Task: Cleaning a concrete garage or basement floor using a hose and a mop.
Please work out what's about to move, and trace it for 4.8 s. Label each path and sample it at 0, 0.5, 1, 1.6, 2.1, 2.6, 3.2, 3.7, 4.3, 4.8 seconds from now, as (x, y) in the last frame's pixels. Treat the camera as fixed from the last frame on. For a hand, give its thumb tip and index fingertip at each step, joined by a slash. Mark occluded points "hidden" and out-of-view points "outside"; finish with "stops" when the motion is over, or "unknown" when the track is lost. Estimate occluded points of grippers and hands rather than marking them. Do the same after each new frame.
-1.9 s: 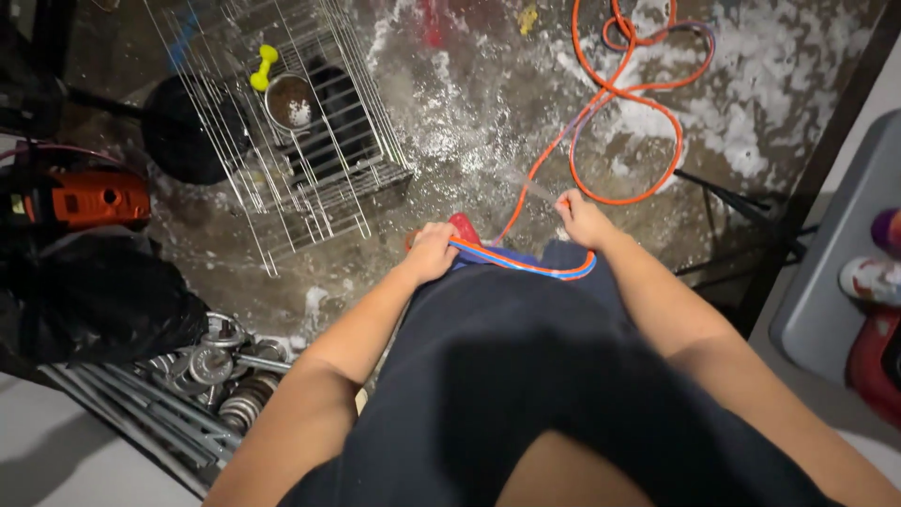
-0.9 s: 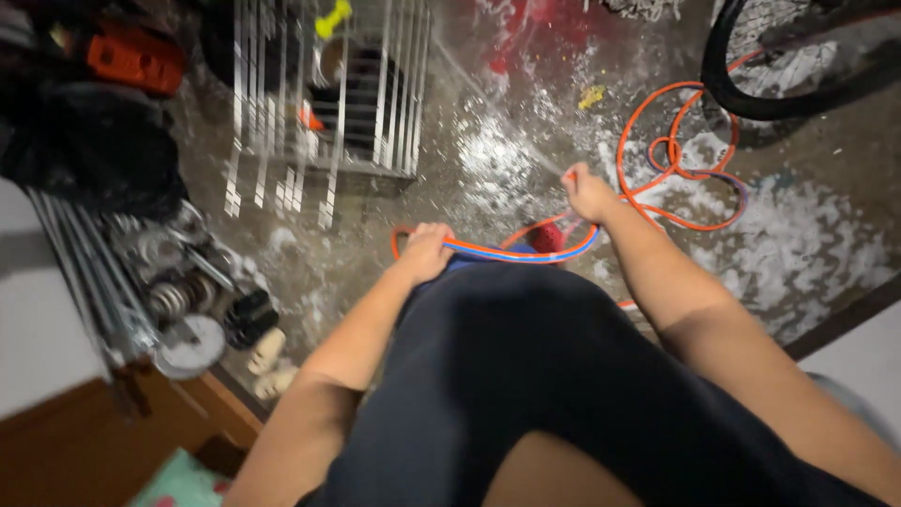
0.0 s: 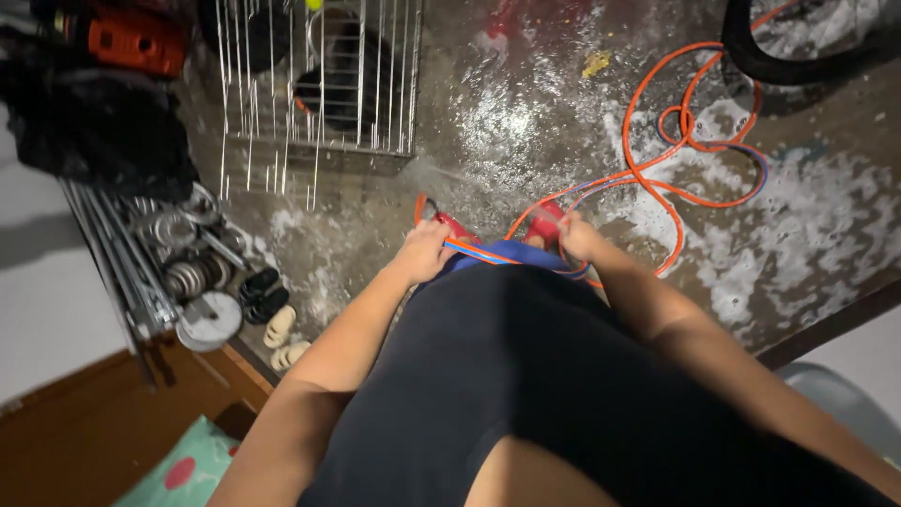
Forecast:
orange and blue garden hose: (510, 262) (537, 246) (554, 107) (510, 5) outside outside outside outside outside outside
left hand: (457, 250)/(449, 241) (470, 221)/(471, 209) (390, 67)/(388, 55) outside outside outside outside outside outside outside
right hand: (557, 227)/(561, 224) (596, 197)/(603, 193) (724, 39)/(738, 37) outside outside outside outside outside outside outside

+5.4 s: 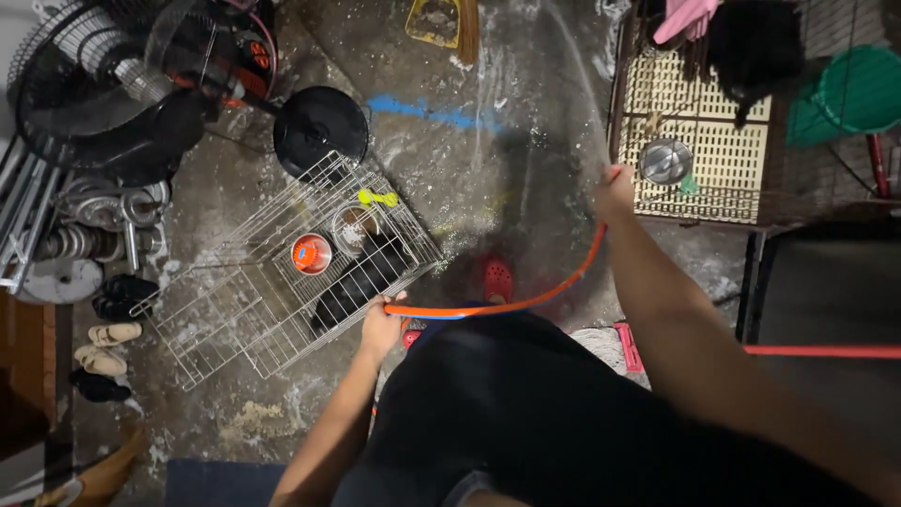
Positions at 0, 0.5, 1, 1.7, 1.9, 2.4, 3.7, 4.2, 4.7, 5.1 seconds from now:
orange and blue garden hose: (512, 307) (512, 329) (487, 355) (443, 427) (456, 447) outside outside outside outside outside
left hand: (403, 295)/(393, 308) (405, 308)/(394, 317) (387, 334)/(380, 344) (362, 390)/(351, 392) (378, 404)/(358, 409) (456, 466)/(435, 460) outside outside outside outside
right hand: (602, 171)/(614, 170) (589, 188)/(599, 186) (557, 240)/(568, 238) (537, 387)/(554, 389) (564, 434)/(573, 439) (578, 485)/(585, 482) outside outside outside outside

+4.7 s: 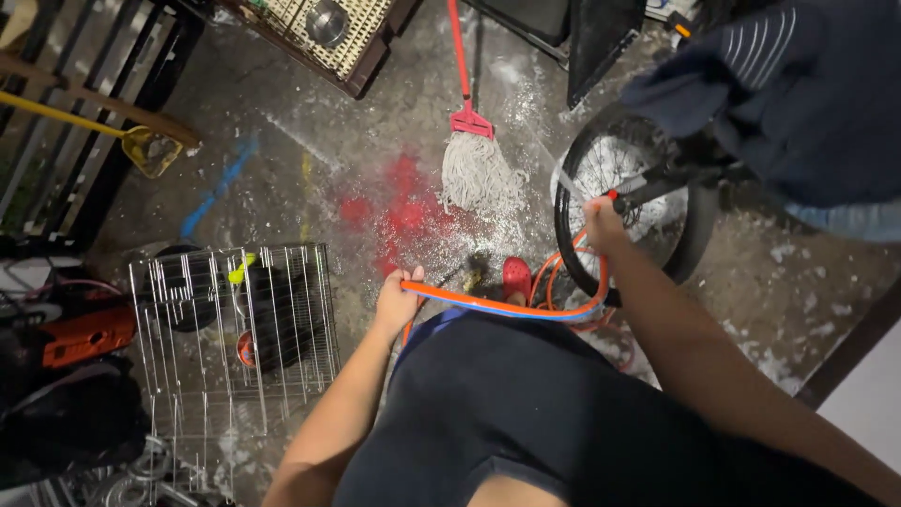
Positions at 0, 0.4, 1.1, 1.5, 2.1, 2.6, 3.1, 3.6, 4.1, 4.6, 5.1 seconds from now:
orange and blue garden hose: (528, 313) (534, 302) (479, 314) (461, 375) (441, 463) outside outside outside (609, 488) (710, 490) outside
left hand: (421, 268)/(412, 289) (434, 266)/(421, 288) (401, 251)/(391, 266) (419, 281)/(406, 275) (448, 377)/(439, 361) outside/(478, 491) outside/(507, 496) (608, 429)/(589, 417) (629, 383)/(607, 374) (670, 387)/(646, 379) (749, 448)/(717, 443)
right hand: (588, 204)/(593, 205) (591, 190)/(596, 192) (565, 260)/(574, 262) (553, 440)/(558, 449) outside outside outside outside outside outside outside

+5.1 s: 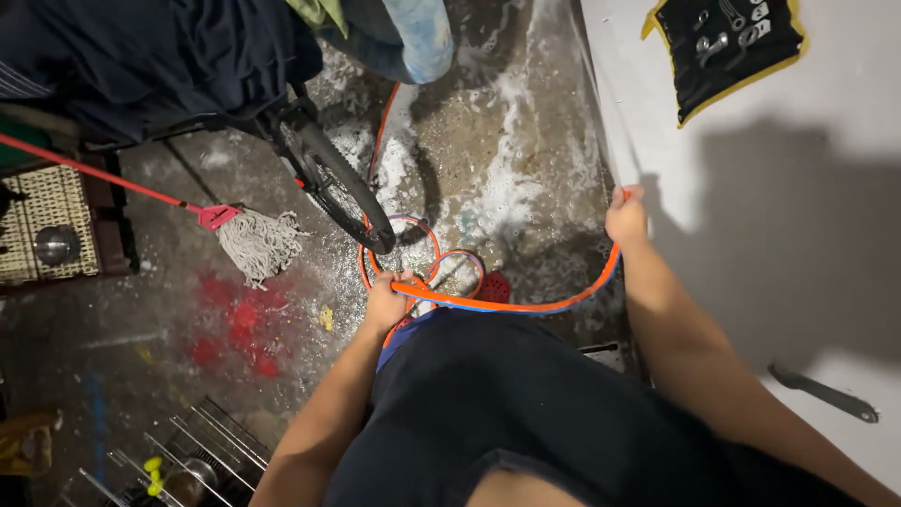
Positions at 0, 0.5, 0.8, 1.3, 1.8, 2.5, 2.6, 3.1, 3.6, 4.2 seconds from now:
orange and blue garden hose: (524, 308) (528, 319) (519, 334) (426, 385) (384, 449) outside outside outside outside outside
left hand: (410, 273)/(400, 288) (433, 264)/(425, 270) (432, 270)/(419, 277) (355, 305)/(348, 310) (355, 343)/(343, 335) outside/(392, 500) outside outside outside outside
right hand: (617, 189)/(627, 190) (630, 307)/(637, 312) (622, 308)/(631, 312) (545, 375)/(554, 382) (486, 442)/(496, 446) outside outside outside outside outside

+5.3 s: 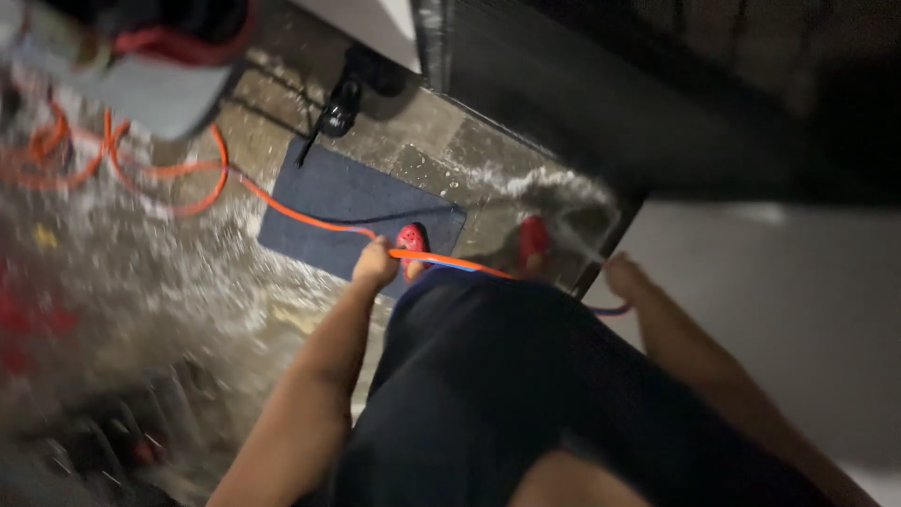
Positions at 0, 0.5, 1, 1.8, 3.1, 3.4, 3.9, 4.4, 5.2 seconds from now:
orange and blue garden hose: (500, 273) (554, 290) (567, 283) (560, 271) (513, 276) (521, 269) (569, 286) (579, 303) (554, 324)
left hand: (399, 247)/(390, 247) (447, 344)/(441, 356) (454, 327)/(451, 337) (432, 324)/(430, 337) (398, 293)/(393, 303) (405, 302)/(404, 313) (520, 391)/(524, 391) (539, 401)/(545, 400) (451, 367)/(449, 369)
right hand: (608, 267)/(610, 263) (553, 205)/(558, 196) (567, 166)/(573, 155) (545, 134)/(551, 125) (557, 198)/(566, 189) (560, 193)/(568, 188) (480, 208)/(478, 193) (480, 250)/(477, 236) (507, 274)/(506, 265)

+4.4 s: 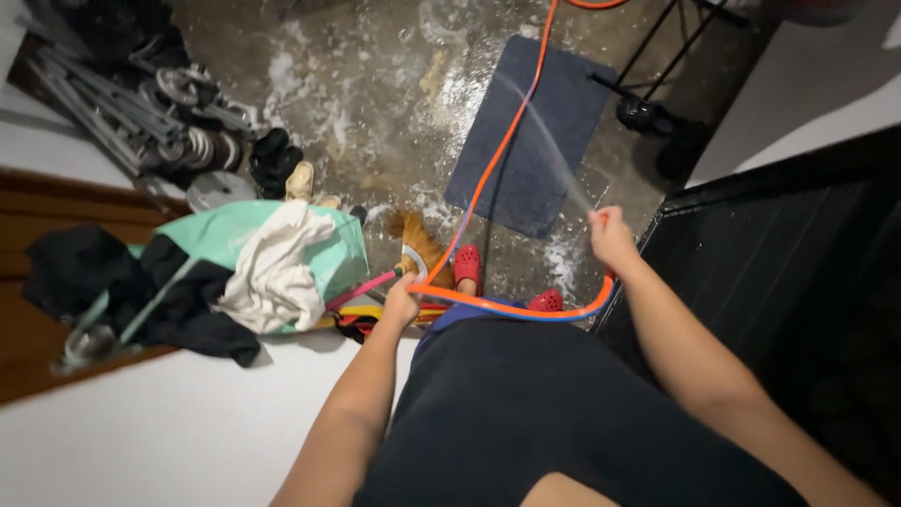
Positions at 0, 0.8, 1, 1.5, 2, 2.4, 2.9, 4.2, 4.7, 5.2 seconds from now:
orange and blue garden hose: (532, 314) (514, 287) (508, 276) (510, 259) (561, 275) (580, 287) (533, 203) outside outside outside
left hand: (424, 277)/(421, 286) (449, 195)/(441, 196) (438, 187)/(429, 191) (416, 211)/(405, 217) (468, 213)/(457, 220) (491, 215)/(480, 225) (436, 106)/(443, 125) outside outside outside
right hand: (590, 213)/(600, 213) (588, 229)/(592, 230) (594, 216)/(598, 219) (585, 202)/(594, 201) (666, 245)/(671, 255) (684, 249)/(687, 257) (639, 106)/(644, 114) outside outside outside

